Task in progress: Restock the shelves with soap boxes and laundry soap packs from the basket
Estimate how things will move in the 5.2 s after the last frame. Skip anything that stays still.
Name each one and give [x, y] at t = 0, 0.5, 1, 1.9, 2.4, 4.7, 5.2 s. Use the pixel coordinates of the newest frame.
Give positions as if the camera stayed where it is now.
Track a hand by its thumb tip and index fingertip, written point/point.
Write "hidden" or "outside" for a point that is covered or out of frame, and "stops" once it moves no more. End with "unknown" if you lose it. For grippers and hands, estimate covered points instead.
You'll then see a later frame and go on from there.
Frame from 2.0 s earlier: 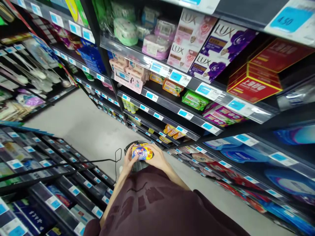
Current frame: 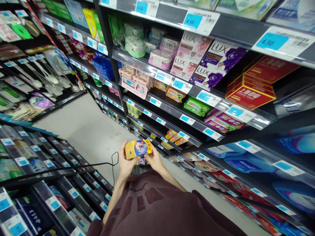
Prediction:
yellow and blue OMO laundry soap pack: [138, 149] [148, 155] [150, 154] [142, 154] [151, 163] hidden [165, 107]
left hand: [140, 156]/[127, 141] [150, 159]/[148, 145] [153, 159]/[153, 144] [140, 159]/[139, 148] [148, 168]/[146, 155] [140, 168]/[139, 158] [138, 169]/[137, 163]
right hand: [144, 155]/[144, 141] [158, 153]/[142, 150] [158, 153]/[143, 150] [142, 161]/[147, 147] [157, 166]/[152, 157] unknown

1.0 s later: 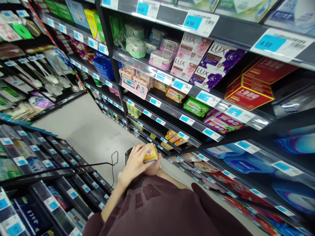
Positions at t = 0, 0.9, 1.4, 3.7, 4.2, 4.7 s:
yellow and blue OMO laundry soap pack: [150, 154] [142, 154] [151, 163] hidden [165, 108] hidden
left hand: [153, 159]/[153, 144] [140, 159]/[139, 148] [148, 168]/[146, 155] [140, 168]/[138, 159] [137, 169]/[137, 164] [138, 165]/[138, 157]
right hand: [158, 153]/[143, 150] [142, 161]/[146, 147] [157, 166]/[152, 157] unknown

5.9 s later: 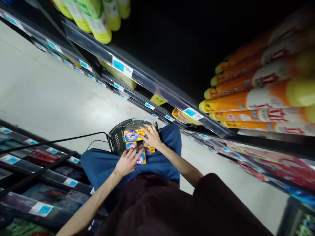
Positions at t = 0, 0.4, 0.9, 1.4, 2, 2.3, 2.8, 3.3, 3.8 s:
yellow and blue OMO laundry soap pack: [139, 157] [139, 157] [139, 153] [144, 157] [142, 139] stops
left hand: [134, 163]/[143, 149] [136, 164]/[143, 150] [137, 159]/[143, 145] [145, 164]/[144, 149] [133, 144]/[133, 131] [133, 145]/[131, 135] [142, 151]/[135, 136] [140, 146]/[132, 133] [141, 147]/[133, 133]
right hand: [140, 136]/[139, 127] [141, 135]/[139, 127] [141, 131]/[140, 124] [142, 131]/[141, 124] [146, 143]/[142, 129] [146, 134]/[141, 135] [145, 128]/[142, 138] [147, 132]/[144, 133] [148, 133]/[144, 135]

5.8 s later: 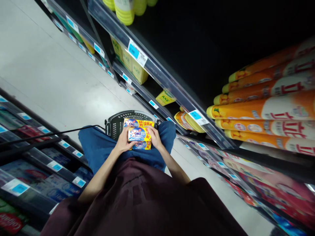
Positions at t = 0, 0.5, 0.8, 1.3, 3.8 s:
right hand: [148, 129]/[143, 129] [148, 128]/[144, 129] [144, 148]/[144, 128] [144, 138]/[146, 127] [143, 139]/[141, 128]

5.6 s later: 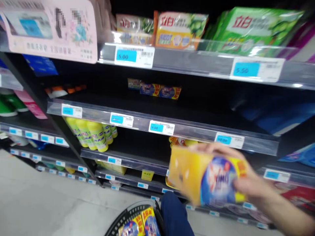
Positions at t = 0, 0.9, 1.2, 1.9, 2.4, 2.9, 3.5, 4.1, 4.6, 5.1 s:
yellow and blue OMO laundry soap pack: [209, 177] [148, 94] [150, 92] [149, 96] hidden hidden hidden hidden hidden hidden
yellow and blue OMO laundry soap pack: [150, 222] [150, 222] [150, 222] [150, 222] [150, 222] [151, 229] [161, 218] [176, 231] outside outside
right hand: [232, 181]/[208, 152] [149, 98]/[150, 88] [152, 95]/[151, 87] [153, 107]/[153, 101] [167, 232]/[157, 219] outside/[156, 213] [167, 221]/[163, 215] [179, 221]/[167, 225] [176, 233]/outside [179, 221]/[165, 230]

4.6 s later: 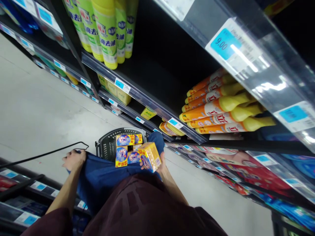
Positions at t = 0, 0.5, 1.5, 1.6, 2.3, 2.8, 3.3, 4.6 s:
yellow and blue OMO laundry soap pack: [150, 157] [156, 153] [158, 157] [158, 157] [158, 156] [156, 155] [156, 153] [150, 153]
left hand: [83, 149]/[76, 152] [82, 149]/[76, 152] [84, 150]/[77, 152] [84, 149]/[76, 152] [85, 150]/[77, 152] [85, 150]/[77, 152] [85, 150]/[76, 151] [79, 165]/[80, 160]
right hand: [158, 152]/[148, 154] [162, 148]/[149, 148] [154, 162]/[150, 143] [156, 162]/[151, 143] [155, 165]/[156, 141] [152, 164]/[152, 142] [150, 162]/[148, 147] [146, 160]/[153, 144]

